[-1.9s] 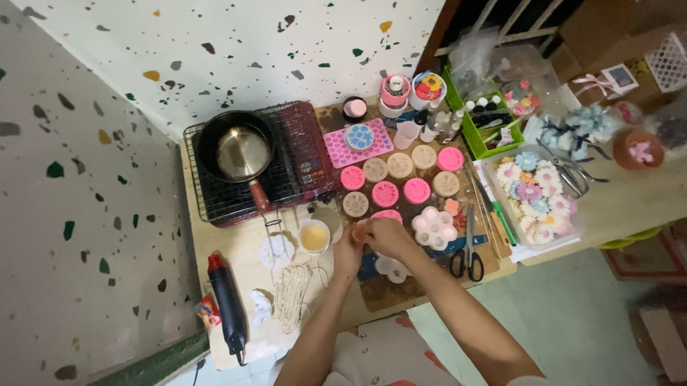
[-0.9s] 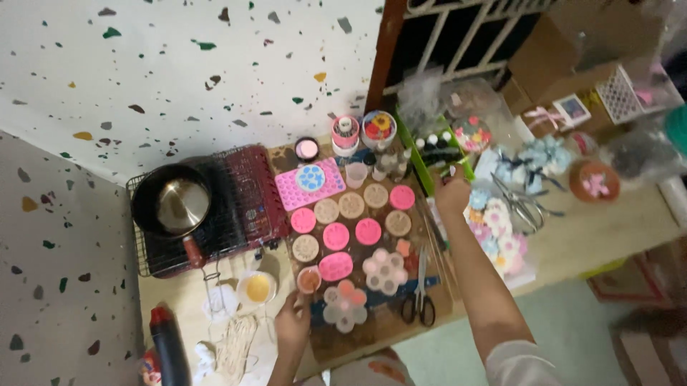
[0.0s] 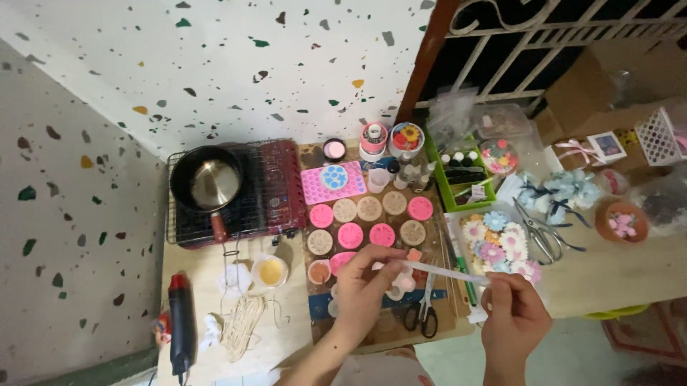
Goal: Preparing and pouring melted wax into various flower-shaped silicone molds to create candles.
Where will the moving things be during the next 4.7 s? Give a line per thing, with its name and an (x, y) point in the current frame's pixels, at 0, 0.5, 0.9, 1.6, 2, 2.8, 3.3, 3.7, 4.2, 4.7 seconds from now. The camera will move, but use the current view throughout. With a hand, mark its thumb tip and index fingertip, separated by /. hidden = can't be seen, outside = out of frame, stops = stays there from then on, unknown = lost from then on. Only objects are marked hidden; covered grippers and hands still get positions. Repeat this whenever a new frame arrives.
clear plastic pipette: (445, 272) (469, 296) (507, 299) (532, 316) (523, 318) hidden hidden (139, 363) (136, 354) (155, 354)
crumpled white tissue: (210, 331) (210, 331) (210, 331) (210, 331) (210, 331) (210, 331) (210, 331) (212, 332) (219, 321) (230, 305)
left hand: (398, 266)/(401, 252) (417, 282)/(414, 281) (454, 268)/(452, 274) (484, 271)/(488, 267) (484, 269)/(482, 269) (434, 257)/(436, 257) (228, 332)/(239, 326) (138, 375)/(160, 371) (133, 378)/(151, 338) (163, 376)/(172, 334)
right hand: (502, 281)/(496, 276) (525, 310)/(513, 301) (568, 329)/(558, 321) (560, 345)/(553, 330) (546, 348)/(540, 332) (513, 324)/(509, 312) (312, 351)/(311, 339) (217, 362)/(216, 347) (227, 347)/(226, 347) (224, 313)/(219, 293)

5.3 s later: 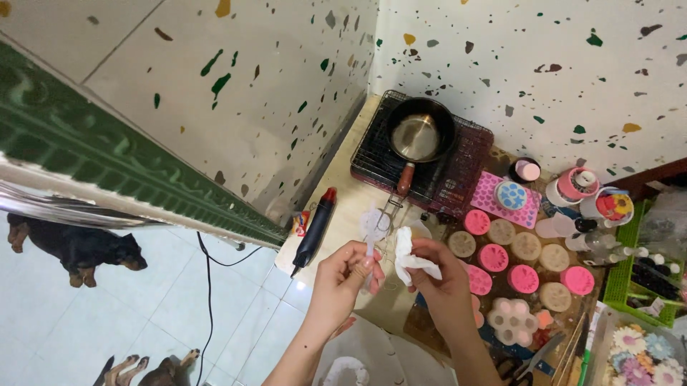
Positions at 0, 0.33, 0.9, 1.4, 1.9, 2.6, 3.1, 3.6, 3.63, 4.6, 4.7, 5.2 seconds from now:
clear plastic pipette: (370, 249) (398, 233) (416, 232) (464, 266) (488, 270) (503, 284) (496, 279) (486, 295) (485, 294) (409, 254) (407, 253) (440, 269)
crumpled white tissue: (410, 258) (403, 258) (404, 259) (437, 284) (473, 282) (518, 282) (518, 277) (517, 284) (516, 283) (328, 242) stops
left hand: (373, 260)/(379, 261) (373, 266)/(372, 227) (382, 271)/(387, 276) (418, 287)/(423, 281) (445, 305)/(438, 311) (452, 313)/(451, 315) (466, 301)/(469, 287) (457, 314)/(461, 301) (457, 314)/(461, 302) (391, 276)/(395, 272) (390, 278)/(394, 272) (415, 287)/(418, 281)
right hand: (410, 264)/(413, 245) (405, 267)/(404, 245) (404, 265)/(400, 248) (429, 278)/(425, 271) (473, 275)/(469, 272) (518, 275)/(511, 270) (519, 297)/(512, 261) (508, 283)/(515, 273) (507, 284)/(514, 271) (381, 258)/(378, 243) (412, 241)/(401, 236) (472, 254)/(469, 251)

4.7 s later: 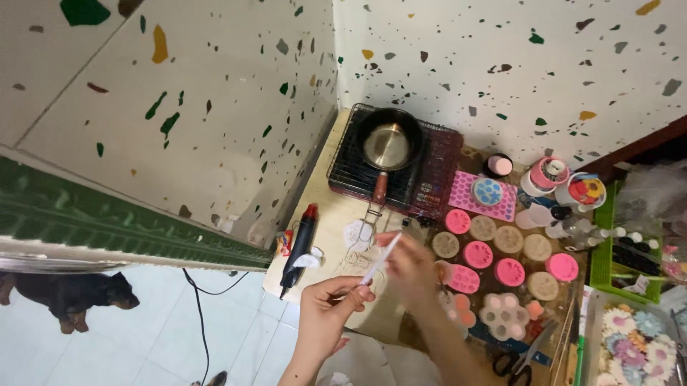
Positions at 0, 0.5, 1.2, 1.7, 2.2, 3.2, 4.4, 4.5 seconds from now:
clear plastic pipette: (379, 261) (410, 272) (456, 287) (473, 289) (499, 301) (597, 378) (470, 259) (472, 264)
left hand: (365, 288)/(369, 282) (389, 294)/(392, 287) (433, 308)/(436, 298) (450, 312)/(452, 300) (472, 324)/(477, 315) (561, 378)/(558, 370) (441, 298)/(447, 294) (411, 294)/(418, 289)
right hand: (384, 247)/(374, 243) (437, 253)/(433, 251) (489, 272)/(482, 267) (498, 280)/(490, 272) (526, 296)/(519, 287) (638, 383)/(637, 375) (489, 292)/(487, 289) (483, 274)/(484, 269)

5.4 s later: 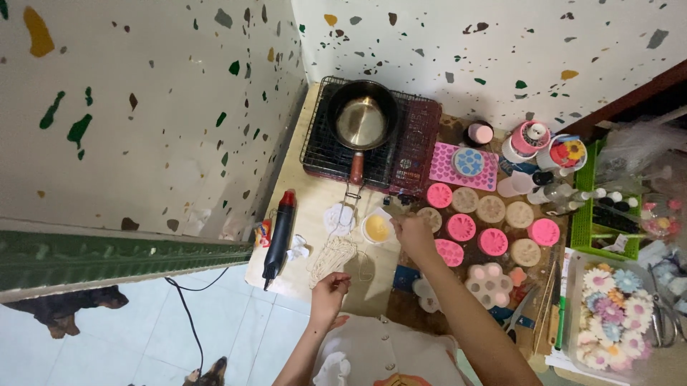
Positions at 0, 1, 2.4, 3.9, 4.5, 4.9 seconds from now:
clear plastic pipette: (389, 217) (388, 218) (400, 236) (403, 245) (395, 255) (393, 255)
left hand: (344, 282)/(348, 277) (339, 282)/(344, 276) (343, 283)/(347, 279) (355, 284)/(361, 280) (402, 263)/(409, 262) (398, 273)/(406, 277)
right hand: (392, 223)/(394, 220) (395, 223)/(399, 225) (407, 241)/(410, 237) (413, 255)/(415, 245) (410, 279)/(403, 252) (397, 269)/(394, 275)

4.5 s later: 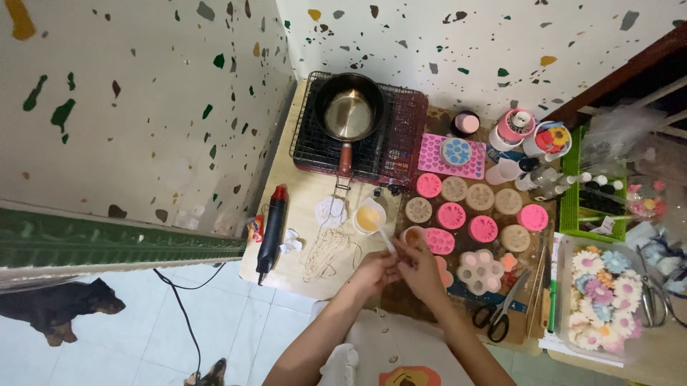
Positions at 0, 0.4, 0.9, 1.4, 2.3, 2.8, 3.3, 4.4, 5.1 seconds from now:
clear plastic pipette: (386, 240) (385, 241) (383, 240) (381, 241) (380, 242) (386, 237) (537, 286) (540, 280) (540, 280)
left hand: (395, 250)/(402, 249) (392, 261)/(400, 264) (388, 255)/(396, 264) (386, 251)/(394, 265) (388, 257)/(396, 269) (382, 261)/(391, 266) (375, 255)/(385, 260) (369, 264)/(375, 262) (405, 236)/(402, 225)
right hand: (403, 265)/(395, 238) (390, 256)/(387, 262) (385, 246)/(385, 254) (380, 239)/(378, 246) (377, 226)/(373, 232) (385, 248)/(392, 248) (518, 292)/(533, 299) (422, 234)/(422, 228) (424, 240)/(420, 232)

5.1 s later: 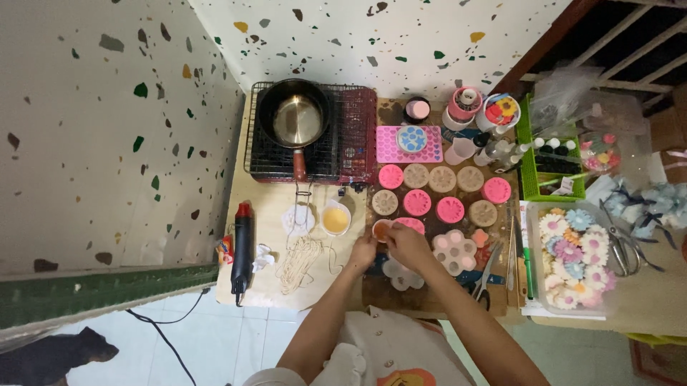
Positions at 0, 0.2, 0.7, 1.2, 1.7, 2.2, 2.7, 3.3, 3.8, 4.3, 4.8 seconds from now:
clear plastic pipette: (511, 255) (511, 255) (511, 255) (511, 255) (511, 255) (511, 255) (499, 251) (408, 220) (410, 226) (410, 251) (402, 244)
left hand: (375, 235)/(372, 225) (374, 234)/(372, 227) (374, 235)/(372, 229) (374, 234)/(374, 231) (374, 235)/(371, 231) (369, 241)/(368, 245) (352, 260)/(354, 261) (333, 274)/(338, 278) (338, 332)/(336, 330) outside/(366, 385) (338, 354)/(342, 345)
right hand: (388, 238)/(384, 230) (389, 238)/(386, 233) (387, 235)/(384, 227) (387, 235)/(383, 228) (430, 241)/(437, 232) (502, 278)/(516, 283) (502, 265)/(513, 267) (426, 216)/(427, 213) (426, 229)/(428, 230) (422, 257)/(422, 251) (413, 248)/(415, 246)

